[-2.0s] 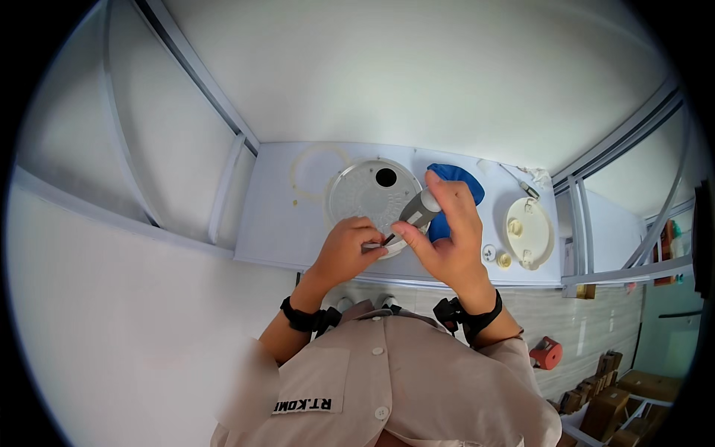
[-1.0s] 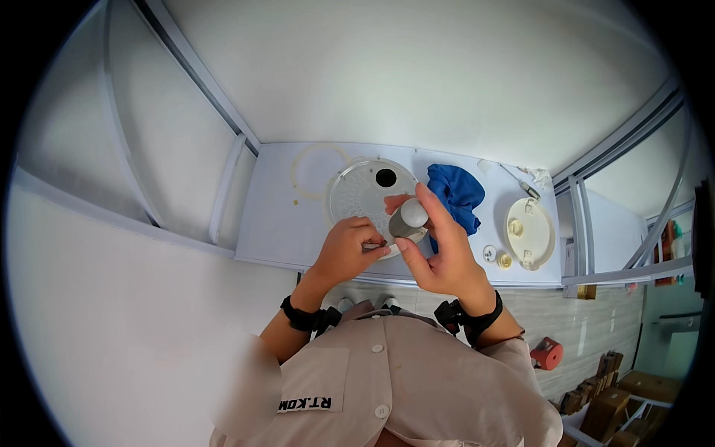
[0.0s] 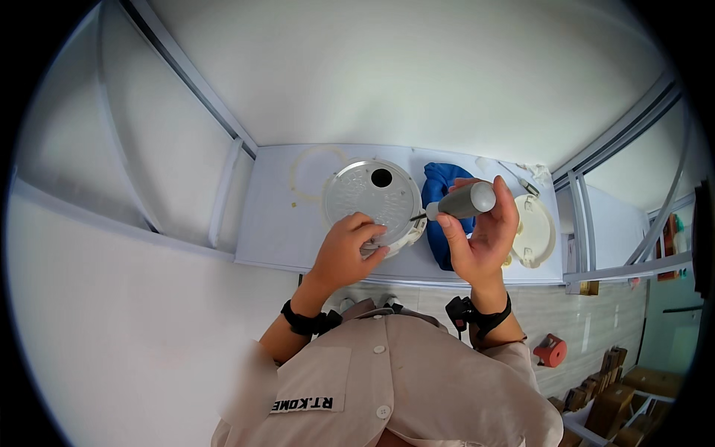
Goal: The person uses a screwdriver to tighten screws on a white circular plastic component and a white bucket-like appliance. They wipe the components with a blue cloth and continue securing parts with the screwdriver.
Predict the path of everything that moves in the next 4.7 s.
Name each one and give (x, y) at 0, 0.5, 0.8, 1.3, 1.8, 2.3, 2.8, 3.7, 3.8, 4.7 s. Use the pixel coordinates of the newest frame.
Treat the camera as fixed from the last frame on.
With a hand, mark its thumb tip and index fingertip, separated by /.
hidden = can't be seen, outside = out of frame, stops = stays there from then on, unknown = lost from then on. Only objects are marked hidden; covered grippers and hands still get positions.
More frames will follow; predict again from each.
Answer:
gray-handled screwdriver: (452, 206) (466, 224) (469, 226) (459, 223) (443, 225) (435, 228) (433, 213) (432, 221) (429, 224) (425, 223)
round metal inner lid plate: (372, 202) (377, 201) (377, 201) (387, 206) (381, 202) stops
white rice cooker body: (373, 211) (379, 209) (379, 208) (388, 214) (382, 210) stops
white plastic hinge cover: (419, 230) (430, 223) (431, 223) (427, 247) (410, 251) stops
left hand: (383, 250)/(385, 232) (412, 237)/(408, 219) (411, 234)/(408, 218) (405, 251)/(412, 240) (396, 251)/(396, 241) stops
right hand: (437, 218)/(491, 173) (447, 234)/(486, 198) (449, 238)/(483, 202) (441, 235)/(476, 190) (427, 240)/(456, 193) (418, 241)/(449, 197) (413, 225)/(444, 174) (417, 240)/(441, 195) (422, 234)/(446, 194) (419, 234)/(427, 195)

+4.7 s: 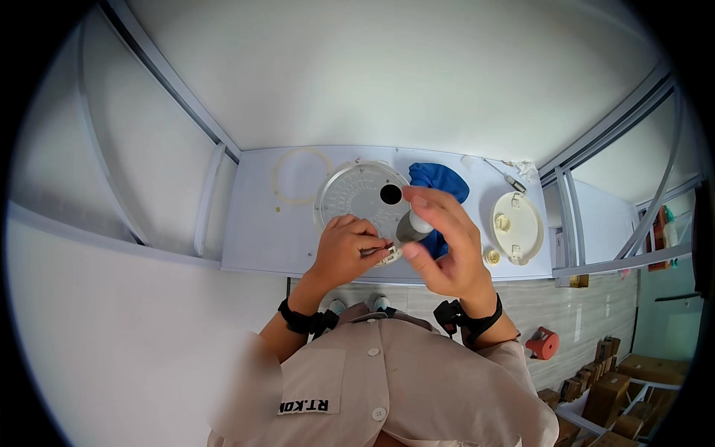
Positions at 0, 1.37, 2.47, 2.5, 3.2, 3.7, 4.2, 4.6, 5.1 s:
gray-handled screwdriver: (410, 229) (419, 230) (423, 220) (420, 223) (432, 213) (451, 217) (420, 218) (424, 215) (444, 244)
round metal inner lid plate: (364, 203) (364, 203) (364, 203) (364, 203) (364, 203) (364, 203) (367, 207) (368, 203) (387, 216)
left hand: (386, 253)/(386, 246) (383, 254)/(383, 247) (386, 250)/(384, 247) (387, 250)/(384, 246) (386, 249)/(379, 247) (365, 236)/(366, 226) (325, 218)/(312, 208) (329, 218)/(315, 202) (348, 226)/(336, 201)
right hand: (404, 240)/(411, 201) (406, 249)/(420, 200) (396, 241)/(430, 169) (394, 243)/(430, 169) (415, 227)/(453, 165) (425, 216)/(440, 189) (398, 220)/(413, 200) (405, 218)/(420, 197) (425, 241)/(443, 220)

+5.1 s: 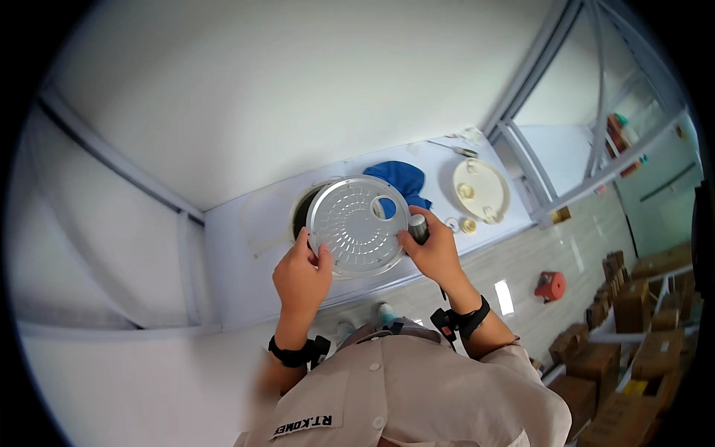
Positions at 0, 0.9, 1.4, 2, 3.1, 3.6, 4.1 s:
gray-handled screwdriver: (419, 230) (524, 235) (508, 217) (499, 203) (530, 208) (510, 224) (460, 234)
round metal inner lid plate: (357, 225) (494, 220) (481, 204) (472, 193) (481, 190) stops
left hand: (325, 246)/(306, 228) (465, 229)/(453, 213) (458, 212)/(447, 203) (452, 200)/(440, 195) (489, 224)/(484, 211) (472, 247)/(468, 235) (403, 266)/(403, 252)
right hand: (401, 234)/(410, 209) (515, 236)/(521, 219) (499, 218)/(504, 204) (491, 205)/(495, 194) (527, 214)/(523, 184) (505, 227)/(503, 192) (449, 239)/(445, 213)

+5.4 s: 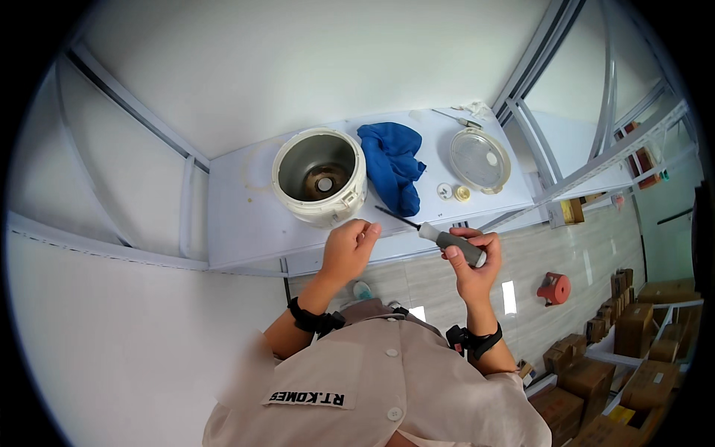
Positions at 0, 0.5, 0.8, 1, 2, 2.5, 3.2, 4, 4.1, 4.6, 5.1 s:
gray-handled screwdriver: (438, 237) (418, 262) (413, 256) (405, 254) (397, 252) (396, 252) (398, 251) (394, 251) (394, 250) (395, 246) (397, 245)
left hand: (378, 230)/(374, 229) (391, 230)/(395, 240) (412, 248)/(409, 257) (403, 244)/(397, 254) (397, 244)/(384, 253) (397, 244)/(383, 253) (399, 241)/(385, 253) (395, 232)/(388, 250) (396, 232)/(388, 251) (393, 227)/(388, 249) (390, 230)/(385, 250)
right hand: (447, 247)/(469, 241) (424, 290)/(429, 263) (418, 281)/(424, 254) (408, 278)/(414, 251) (400, 271)/(405, 249) (399, 271)/(405, 248) (401, 267)/(406, 248) (408, 254)/(395, 257) (404, 255)/(393, 257) (401, 267)/(407, 243) (401, 266)/(409, 248)

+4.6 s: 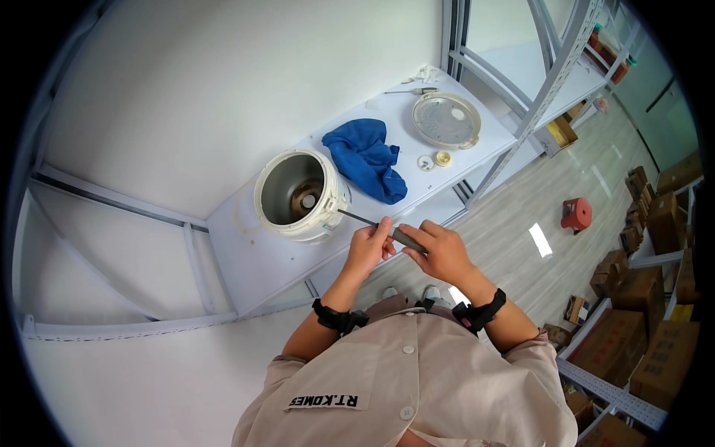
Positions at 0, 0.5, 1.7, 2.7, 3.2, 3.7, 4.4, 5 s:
left hand: (386, 216)/(391, 239) (385, 219)/(389, 240) (392, 220)/(389, 242) (391, 220)/(390, 238) (389, 218)/(387, 237) (382, 217)/(385, 232) (376, 216)/(382, 227) (349, 211)/(364, 218)

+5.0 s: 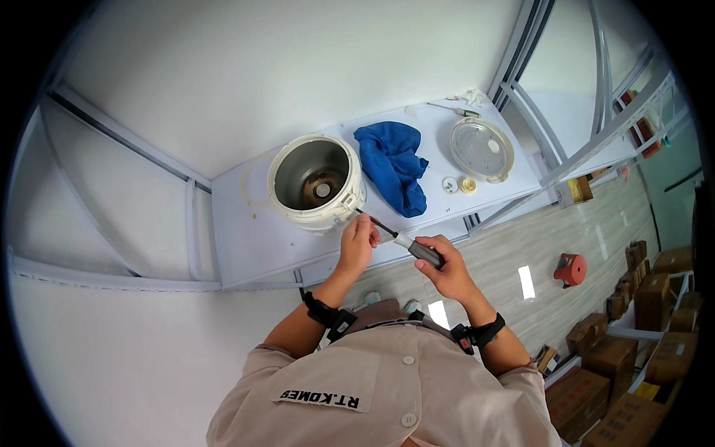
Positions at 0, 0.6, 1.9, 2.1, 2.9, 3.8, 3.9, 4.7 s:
gray-handled screwdriver: (409, 244) (411, 243) (412, 247) (412, 247) (414, 249) (448, 275) (451, 276) (461, 263)
white plastic hinge cover: (352, 205) (353, 204) (353, 205) (353, 205) (354, 207) (371, 235) (367, 230) (384, 216)
left hand: (364, 212)/(377, 224) (356, 208)/(371, 212) (356, 213)/(367, 211) (349, 210)/(367, 211) (341, 214)/(366, 212) (360, 241)/(379, 234) (362, 242)/(380, 234) (382, 226)/(396, 207)
right hand: (415, 263)/(416, 241) (418, 265)/(417, 242) (420, 268)/(419, 246) (419, 267)/(418, 246) (421, 269)/(421, 248) (455, 294)/(457, 274) (456, 294)/(459, 274) (464, 282)/(468, 261)

